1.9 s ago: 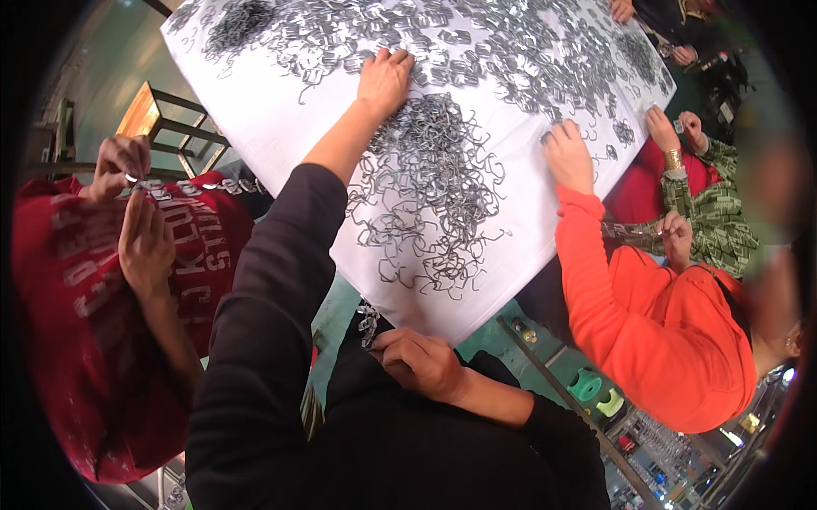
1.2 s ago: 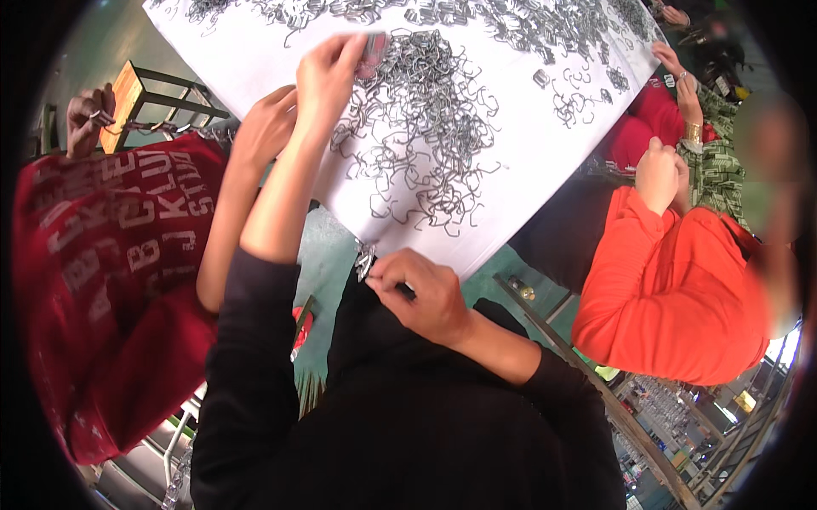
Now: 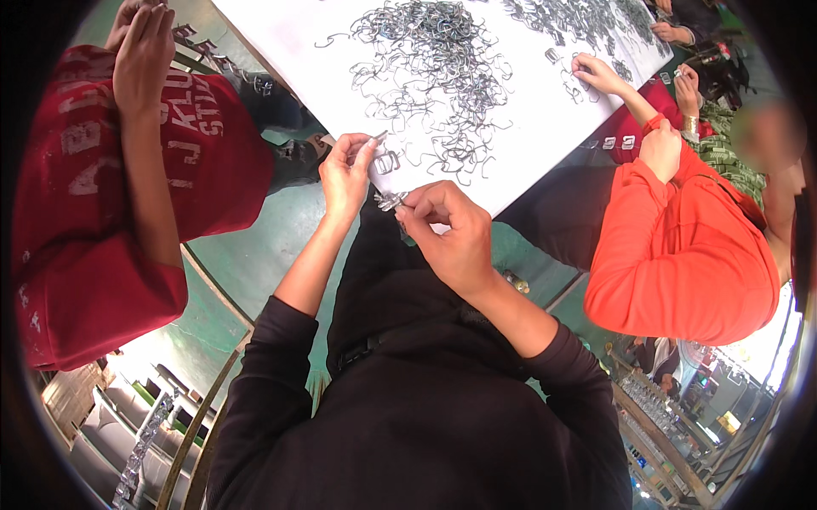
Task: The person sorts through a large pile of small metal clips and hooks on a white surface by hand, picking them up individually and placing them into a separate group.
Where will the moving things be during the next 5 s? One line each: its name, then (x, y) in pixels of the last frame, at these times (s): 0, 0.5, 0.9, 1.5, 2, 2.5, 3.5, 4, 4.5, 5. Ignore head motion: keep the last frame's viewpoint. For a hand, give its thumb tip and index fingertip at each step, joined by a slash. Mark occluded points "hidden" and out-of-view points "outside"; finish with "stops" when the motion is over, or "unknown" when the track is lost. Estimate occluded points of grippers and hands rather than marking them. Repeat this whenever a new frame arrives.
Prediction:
chain of metal buckles and hooks: (388, 200) (384, 201) (361, 183) (346, 184) (349, 200) (359, 209) (380, 222) (380, 210) (360, 189) (351, 180)
square metal buckle: (378, 139) (379, 183) (360, 193) (349, 197) (344, 205) (357, 208) (383, 228) hidden hidden hidden
square metal buckle: (387, 162) (387, 162) (387, 162) (387, 162) (387, 162) (387, 162) (382, 166) (375, 206) (358, 207) (347, 195)
curved wire hook: hidden hidden hidden hidden hidden (384, 196) (391, 234) (383, 218) hidden hidden
left hand: (372, 143)/(370, 143) (372, 197)/(368, 187) (352, 206)/(346, 198) (341, 211)/(335, 206) (334, 219)/(331, 212) (344, 223)/(342, 213) (386, 172)/(379, 160) (365, 221)/(367, 200) (352, 224)/(349, 211) (346, 215)/(340, 203)
right hand: (404, 210)/(422, 211) (394, 208)/(412, 209) (420, 144)/(423, 142) (444, 102)/(449, 99) (456, 99)/(460, 95) (385, 202)/(386, 203) (393, 240)/(396, 237) (382, 226)/(387, 223) (428, 102)/(429, 98) (421, 118)/(425, 119)

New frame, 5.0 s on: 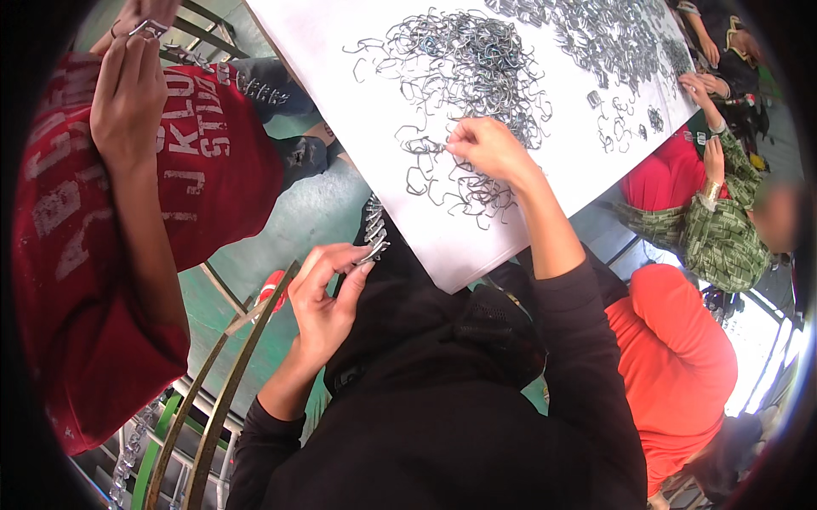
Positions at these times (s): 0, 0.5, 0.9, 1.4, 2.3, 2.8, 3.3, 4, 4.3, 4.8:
chain of metal buckles and hooks: (374, 229) (378, 222) (375, 225) (376, 224) (373, 247) (393, 227) (410, 221) (385, 228) (384, 229) (379, 205)
square metal buckle: (371, 254) (377, 247) (372, 247) (372, 245) (370, 248) (398, 240) (418, 234) hidden hidden hidden
curved wire hook: hidden hidden hidden (437, 97) (389, 233) (405, 251) (416, 253) (390, 238) (387, 230) hidden
square metal buckle: hidden hidden hidden hidden hidden hidden hidden (374, 196) (380, 214) (378, 215)
left hand: (366, 266)/(362, 254) (370, 259)/(367, 247) (366, 259)/(363, 246) (364, 257)/(362, 245) (370, 254)/(368, 238) (370, 164)/(375, 151) outside (371, 214)/(369, 180) (375, 231)/(376, 209) (370, 232)/(372, 214)
right hand: (449, 149)/(453, 149) (452, 111)/(439, 97) (456, 89)/(443, 86) (442, 95)/(445, 93) (399, 242)/(411, 235) (413, 258)/(439, 265) (424, 264)/(447, 268) (401, 242)/(419, 243) (398, 235)/(415, 235) (446, 90)/(453, 87)

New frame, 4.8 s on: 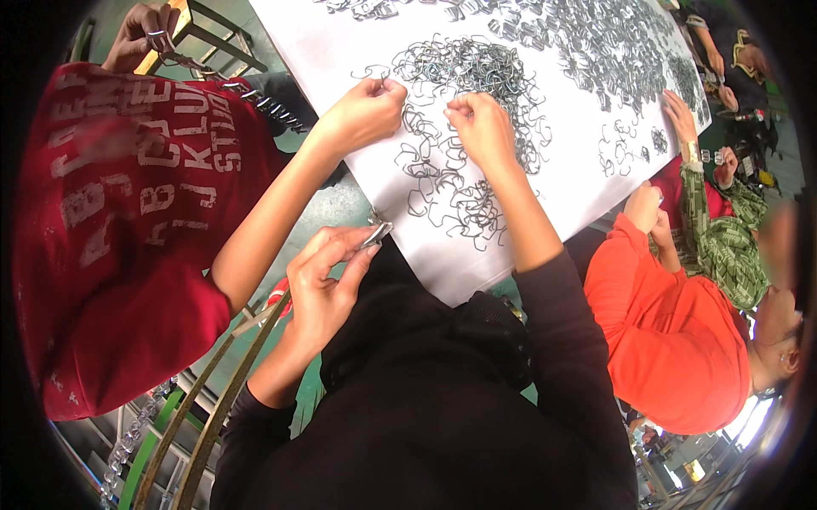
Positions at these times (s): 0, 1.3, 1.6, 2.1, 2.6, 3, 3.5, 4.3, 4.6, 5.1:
chain of metal buckles and hooks: (378, 226) (391, 242) (407, 234) (418, 231) (400, 251) (395, 265) (405, 272) (324, 290) (308, 298) (282, 300)
square metal buckle: (377, 235) (397, 247) (407, 249) (411, 246) hidden hidden hidden (282, 305) (267, 312) (244, 318)
curved wire hook: hidden (406, 257) (406, 264) (403, 258) (366, 275) (356, 291) (354, 300) (261, 321) (250, 322) (230, 336)
square metal buckle: hidden hidden hidden (497, 20) (350, 235) (339, 273) (333, 281) (238, 319) (225, 326) (208, 334)
left hand: (369, 250)/(371, 234) (385, 143)/(395, 127) (499, 41)/(484, 30) (504, 32)/(490, 22) (343, 248)/(349, 226) (334, 288)/(335, 268) (325, 297)/(325, 280) (229, 340)/(227, 316) (216, 345)/(215, 321) (202, 349)/(200, 334)
right hand: (447, 115)/(454, 112) (412, 265)/(436, 265) (412, 274)/(437, 274) (411, 270)/(435, 273) (375, 284)/(394, 286) (365, 296)/(381, 300) (363, 304)/(379, 311) (527, 207)/(525, 200) (521, 195)/(510, 186) (496, 213)/(485, 206)

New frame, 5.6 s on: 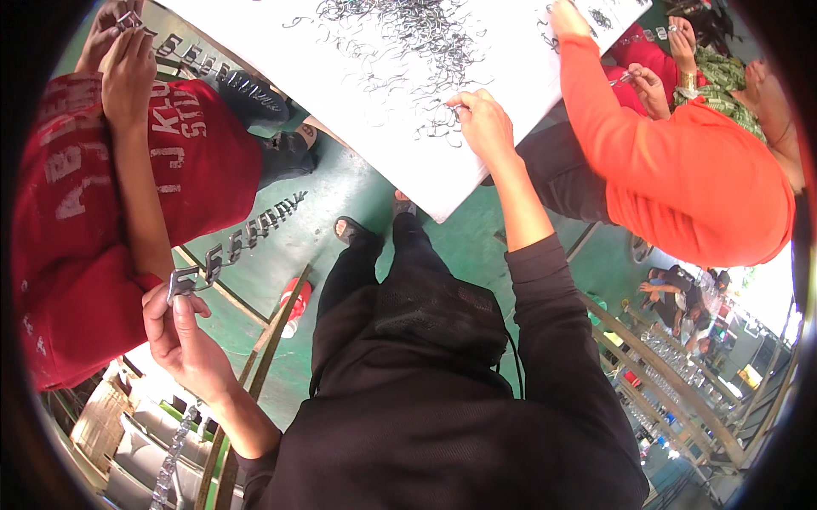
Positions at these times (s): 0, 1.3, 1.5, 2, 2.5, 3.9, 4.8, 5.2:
chain of metal buckles and hooks: (240, 241) (266, 254) (266, 264) (267, 267) (263, 265) (270, 269) (274, 254) (273, 252)
square metal buckle: (213, 263) (248, 276) (248, 283) (248, 288) (246, 290) (249, 307) (245, 291) (246, 295)
square metal buckle: (184, 283) (222, 300) (222, 306) (224, 312) (226, 319) (232, 327) (221, 319) (223, 325)
left hand: (178, 298)/(176, 283) (221, 318)/(216, 307) (220, 324)/(216, 312) (225, 329)/(218, 320) (227, 335)/(224, 327) (233, 342)/(229, 334) (221, 337)/(217, 326) (224, 343)/(217, 333)
right hand: (461, 110)/(451, 107) (415, 82)/(408, 84) (406, 80)/(405, 79) (423, 82)/(427, 79) (378, 56)/(369, 57) (437, 33)/(430, 34) (442, 54)/(428, 57) (453, 43)/(442, 34)

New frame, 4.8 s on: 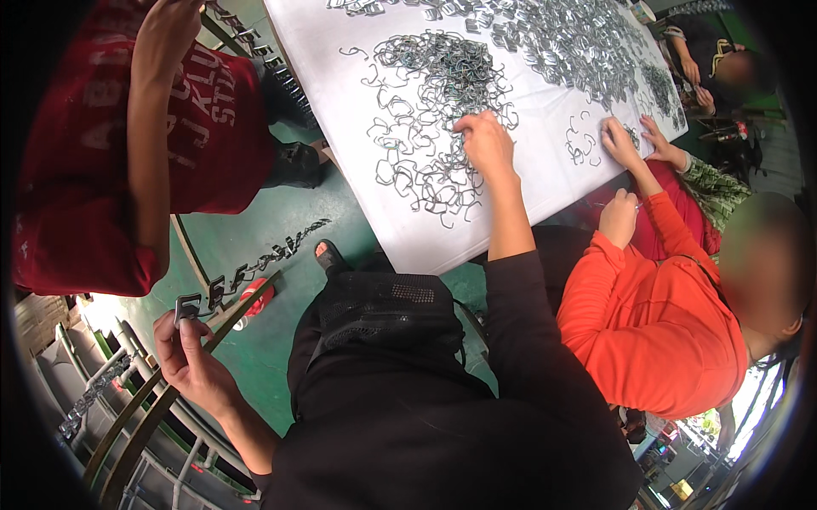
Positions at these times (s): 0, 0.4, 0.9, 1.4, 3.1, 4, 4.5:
chain of metal buckles and hooks: (251, 270) (251, 268) (250, 276) (249, 273) (255, 278) (263, 297) (265, 303)
square metal buckle: (216, 293) (215, 296) (218, 300) (219, 296) (223, 303) (230, 319) (234, 320)
square metal buckle: (188, 309) (188, 314) (187, 316) (192, 315) (194, 321) (201, 334) (203, 331)
left hand: (182, 324)/(181, 313) (183, 329)/(180, 318) (182, 332)/(180, 322) (187, 331)/(186, 320) (190, 337)/(187, 324) (196, 350)/(192, 338) (200, 345)/(197, 332)
right hand: (468, 132)/(455, 130) (483, 124)/(476, 112) (457, 127)/(460, 124) (459, 122)/(461, 122) (483, 171)/(479, 167) (459, 197)/(443, 187) (460, 215)/(464, 204)

